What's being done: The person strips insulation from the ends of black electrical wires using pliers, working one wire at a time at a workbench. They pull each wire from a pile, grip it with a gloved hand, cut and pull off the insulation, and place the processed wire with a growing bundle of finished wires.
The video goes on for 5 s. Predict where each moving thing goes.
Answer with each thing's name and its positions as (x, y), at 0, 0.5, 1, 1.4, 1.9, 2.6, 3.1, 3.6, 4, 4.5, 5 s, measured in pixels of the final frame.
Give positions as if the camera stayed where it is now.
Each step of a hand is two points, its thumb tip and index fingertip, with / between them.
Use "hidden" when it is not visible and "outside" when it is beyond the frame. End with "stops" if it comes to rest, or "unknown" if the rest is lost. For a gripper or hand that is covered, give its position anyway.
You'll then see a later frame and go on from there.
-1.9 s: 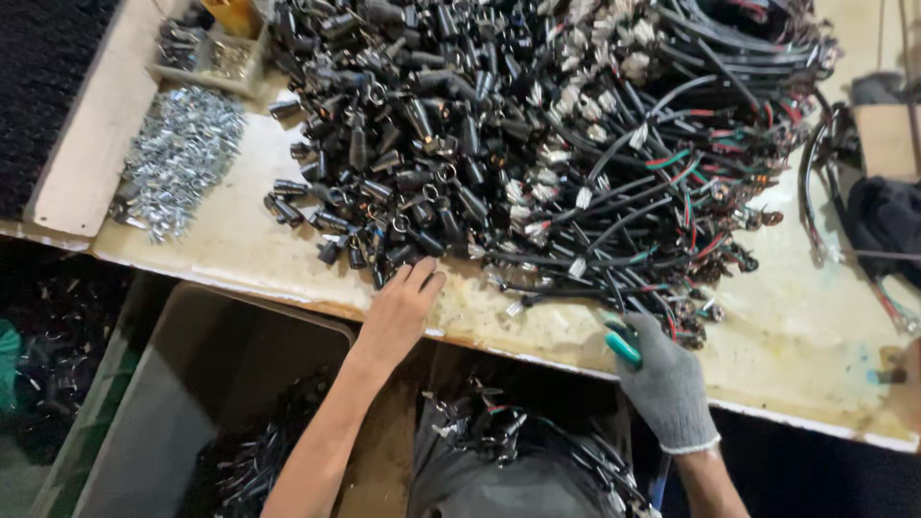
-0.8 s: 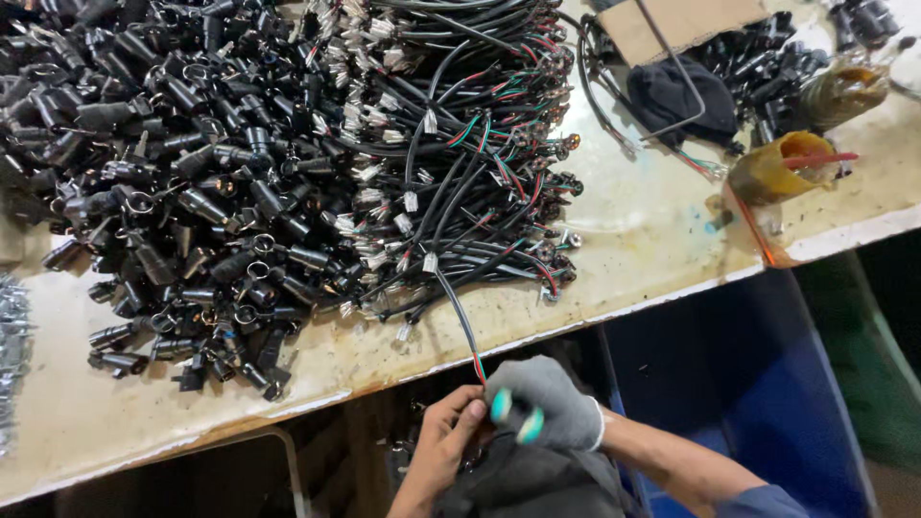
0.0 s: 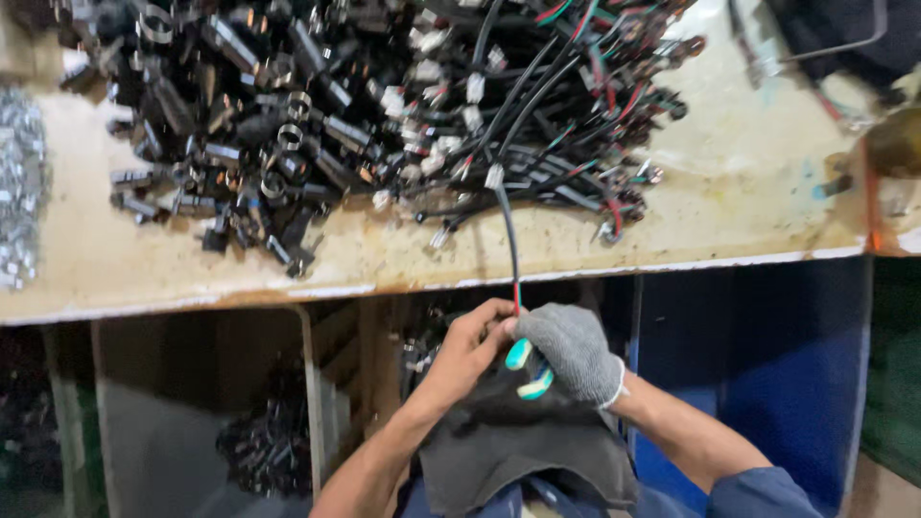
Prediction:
teal-handled pliers: (528, 368) (724, 296) (581, 233) (535, 173) (578, 126) (528, 271) (513, 273) (539, 352) (668, 318) (583, 176) (517, 267)
black wire with white connector: (512, 240) (512, 251) (501, 255) (543, 339) hidden hidden hidden hidden hidden hidden hidden
black wire with white connector: hidden hidden hidden (476, 214) (509, 171) (450, 285) (457, 292) (441, 318) (456, 327) (535, 344) hidden
black ignition lock cylinder: (504, 331) (504, 343) (495, 361) (452, 354) hidden hidden hidden hidden hidden hidden hidden
black ignition lock cylinder: hidden hidden hidden hidden hidden (492, 310) (470, 315) (483, 340) (499, 354) (463, 351) hidden
left hand: (519, 324)/(528, 318) (506, 340)/(522, 328) (543, 387)/(541, 334) (457, 374)/(460, 351) (394, 212)/(383, 182) (515, 333)/(508, 294) (481, 321)/(484, 302) (508, 336)/(514, 316) (514, 359)/(514, 328) (473, 375)/(462, 347) (369, 203)/(360, 189)
right hand: (514, 346)/(505, 330) (661, 297)/(641, 318) (527, 234)/(539, 229) (542, 166)/(527, 143) (589, 113)/(595, 107) (540, 278)/(539, 255) (535, 265)/(526, 239) (518, 355)/(509, 341) (596, 324)/(591, 343) (579, 170)/(591, 156) (548, 268)/(545, 247)

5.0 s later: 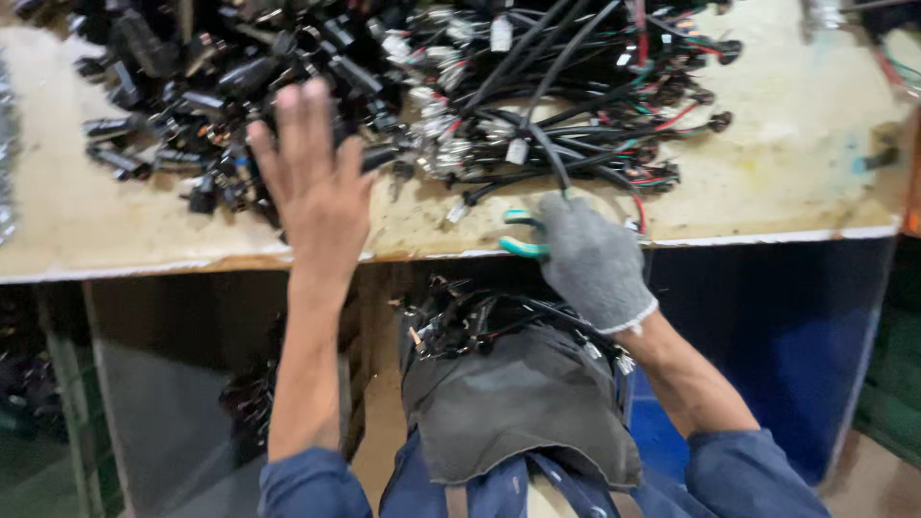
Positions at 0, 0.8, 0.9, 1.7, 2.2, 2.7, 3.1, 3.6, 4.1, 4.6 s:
teal-handled pliers: (528, 235) (573, 295) (683, 300) (532, 85) (554, 207) (570, 230) (574, 205) (573, 175) (649, 202) (574, 277)
black wire with white connector: (551, 155) (527, 207) (527, 212) (639, 359) hidden hidden hidden hidden hidden hidden
black wire with white connector: hidden hidden hidden hidden (500, 157) (521, 119) (525, 104) (527, 105) (534, 112) (441, 191)
black ignition lock cylinder: hidden hidden hidden hidden hidden (288, 177) (298, 168) (443, 289) (480, 281) (493, 282)
left hand: (369, 160)/(360, 144) (522, 299)/(521, 273) (522, 306)/(523, 282) (546, 340)/(575, 284) (290, 175)/(211, 144) (303, 172)/(268, 158) (334, 175)/(328, 137) (463, 314)/(452, 281) (491, 291)/(504, 260) (511, 292)/(504, 265)
right hand: (561, 237)/(559, 214) (537, 285)/(539, 279) (560, 309)/(571, 309) (502, 89)/(514, 65) (586, 198)/(586, 156) (582, 195)/(595, 161) (594, 208)/(597, 189) (565, 191)/(599, 174) (588, 226)/(601, 207) (542, 260)/(554, 251)

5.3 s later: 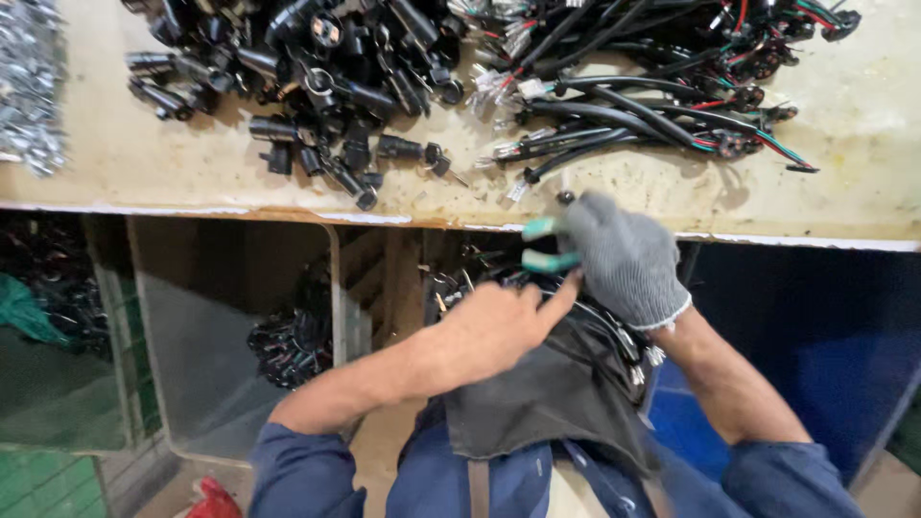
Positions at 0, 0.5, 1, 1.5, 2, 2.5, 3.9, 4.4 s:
teal-handled pliers: (550, 245) (600, 56) (630, 171) (596, 311) (623, 255) (758, 344) (654, 214) (645, 194)
black wire with white connector: hidden hidden (595, 75) (482, 184) (513, 173) (478, 208) hidden hidden
black ignition lock cylinder: (400, 148) (419, 157) (559, 265) (538, 285) (555, 285) (548, 310) hidden hidden
black ignition lock cylinder: hidden hidden hidden hidden hidden hidden (446, 184) (538, 276)
left hand: (532, 336)/(584, 278) (420, 163)/(405, 143) (565, 294)/(568, 261) (555, 297)/(562, 260) (558, 304)/(562, 261) (562, 329)/(566, 288) (481, 194)/(441, 145) (557, 294)/(565, 261)
right hand: (578, 231)/(580, 209) (608, 51)/outside (636, 173)/(665, 166) (553, 312)/(559, 291) (595, 255)/(611, 252) (686, 317)/(668, 331) (670, 204)/(680, 189) (637, 204)/(659, 174)

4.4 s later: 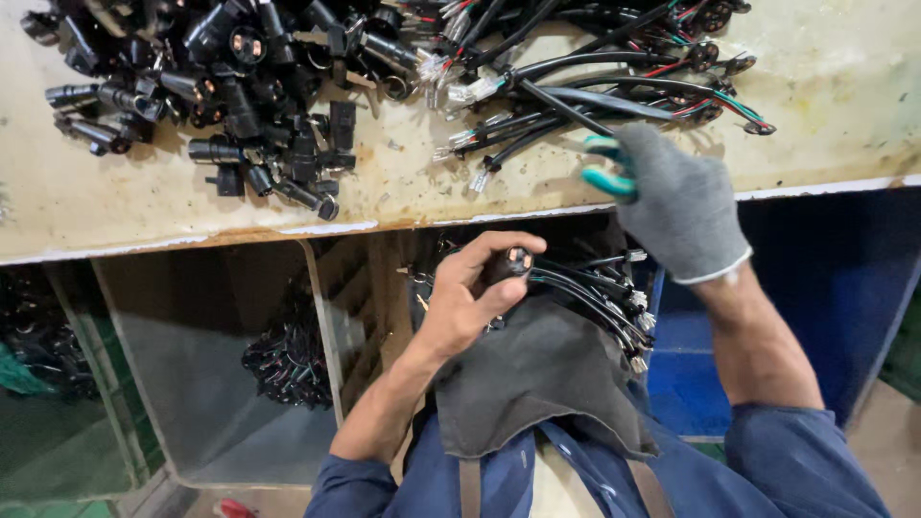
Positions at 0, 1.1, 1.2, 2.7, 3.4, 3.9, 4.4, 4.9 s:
teal-handled pliers: (610, 164) (537, 356) (579, 330) (713, 128) (645, 161) (614, 255) (694, 168) (701, 115)
black wire with white connector: (561, 107) (515, 168) (507, 182) (586, 363) hidden hidden hidden hidden
black wire with white connector: hidden hidden hidden hidden (582, 81) (527, 171) (523, 182) (568, 320)
black ignition lock cylinder: (511, 263) (506, 293) (514, 298) (486, 298) hidden hidden hidden hidden
black ignition lock cylinder: hidden hidden hidden hidden (446, 180) (525, 276) (533, 288) (486, 292)
left hand: (532, 279)/(537, 245) (517, 269)/(532, 271) (510, 264)/(530, 277) (504, 305)/(498, 272) (424, 188)/(453, 151) (546, 281)/(543, 246) (550, 305)/(533, 230) (484, 321)/(495, 304)
right hand: (604, 176)/(621, 143) (542, 324)/(534, 308) (537, 322)/(533, 299) (716, 142)/(739, 121) (640, 162)/(664, 148) (565, 254)/(572, 252) (639, 213)/(641, 219) (727, 124)/(721, 86)

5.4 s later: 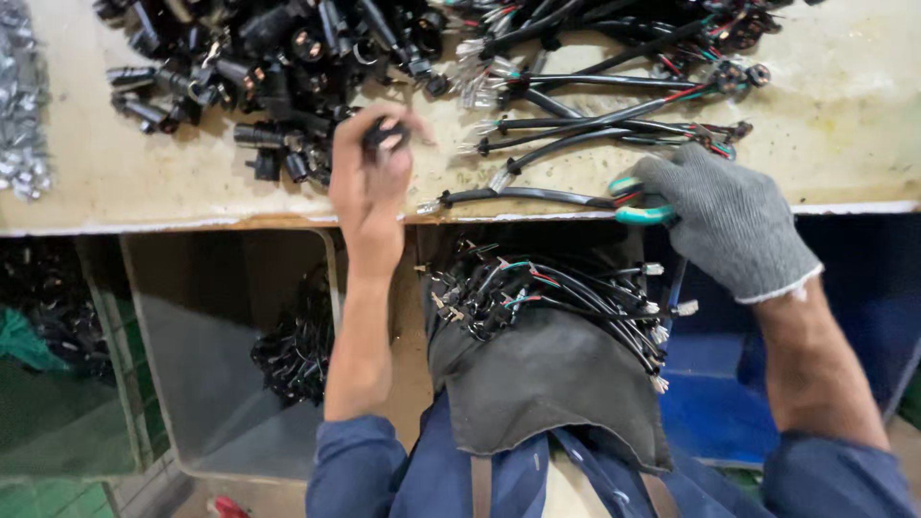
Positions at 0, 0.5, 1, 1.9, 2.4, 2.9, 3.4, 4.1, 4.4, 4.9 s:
teal-handled pliers: (639, 200) (597, 179) (611, 274) (768, 268) (670, 157) (612, 226) (689, 248) (776, 260) (670, 195) (663, 115)
black wire with white connector: (525, 194) (511, 184) (458, 194) (468, 226) (606, 314) hidden hidden hidden hidden hidden
black wire with white connector: hidden hidden hidden hidden hidden (588, 111) (565, 142) (555, 183) (546, 184) (600, 315)
black ignition lock cylinder: (384, 138) (529, 268) (532, 274) (542, 306) hidden hidden hidden hidden hidden hidden
black ignition lock cylinder: hidden hidden hidden hidden hidden hidden (543, 260) (544, 284) (523, 286) hidden
left hand: (409, 163)/(396, 121) (528, 269)/(537, 258) (550, 280)/(547, 251) (562, 316)/(562, 276) (515, 295)/(536, 256) unknown
right hand: (676, 201)/(652, 176) (601, 187)/(611, 157) (571, 273)/(576, 247) (667, 274)/(668, 255) (682, 154)/(692, 126) (642, 215)/(646, 193) (619, 226)/(627, 222) (670, 257)/(671, 265) (591, 203)/(602, 189) (645, 125)/(668, 109)

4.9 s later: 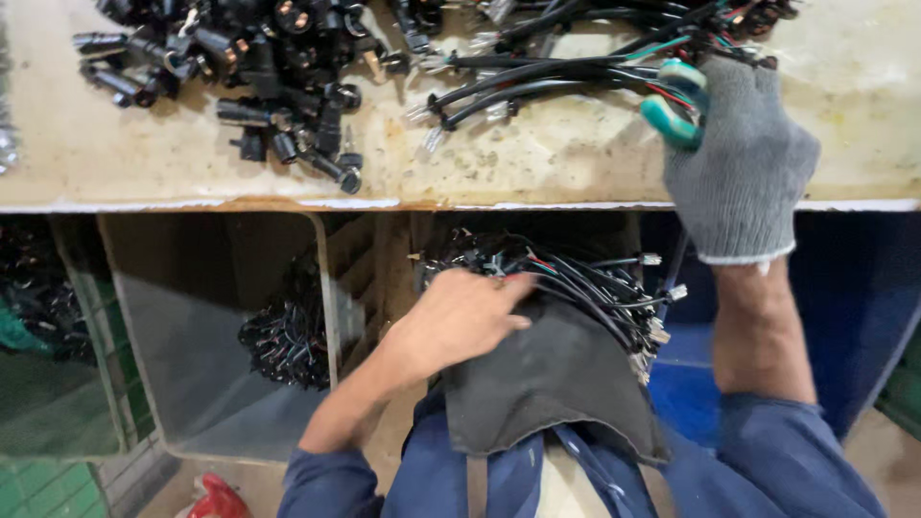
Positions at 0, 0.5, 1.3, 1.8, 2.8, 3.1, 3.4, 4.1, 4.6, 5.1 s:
teal-handled pliers: (675, 102) (641, 164) (633, 347) (815, 299) (618, 164) (623, 124) (635, 166) (620, 233) (595, 286) (704, 166)
black wire with white connector: (576, 83) (565, 95) (546, 142) (520, 170) (588, 311) (588, 311) (588, 311) hidden hidden hidden
black wire with white connector: hidden hidden (536, 109) (536, 109) (491, 118) (515, 111) (535, 121) (496, 130) (457, 169) (481, 216)
black ignition lock cylinder: hidden hidden (543, 268) (552, 290) hidden hidden hidden hidden hidden hidden
black ignition lock cylinder: hidden hidden hidden hidden hidden hidden (445, 168) (525, 254) (530, 259) (547, 299)
left hand: (520, 310)/(527, 264) (424, 14)/outside (547, 279)/(557, 245) (564, 301)/(568, 259) (479, 207)/(491, 170) (445, 10)/outside (436, 184)/(432, 138) (533, 261)/(546, 237) (548, 260)/(543, 226) (567, 314)/(580, 245)
right hand: (655, 112)/(681, 96) (628, 174)/(655, 131) (592, 277)/(594, 281) (667, 271)/(664, 264) (605, 143)/(606, 118) (638, 123)/(643, 106) (632, 142)/(644, 123) (580, 224)/(572, 180) (571, 247)/(574, 233) (654, 220)/(653, 197)

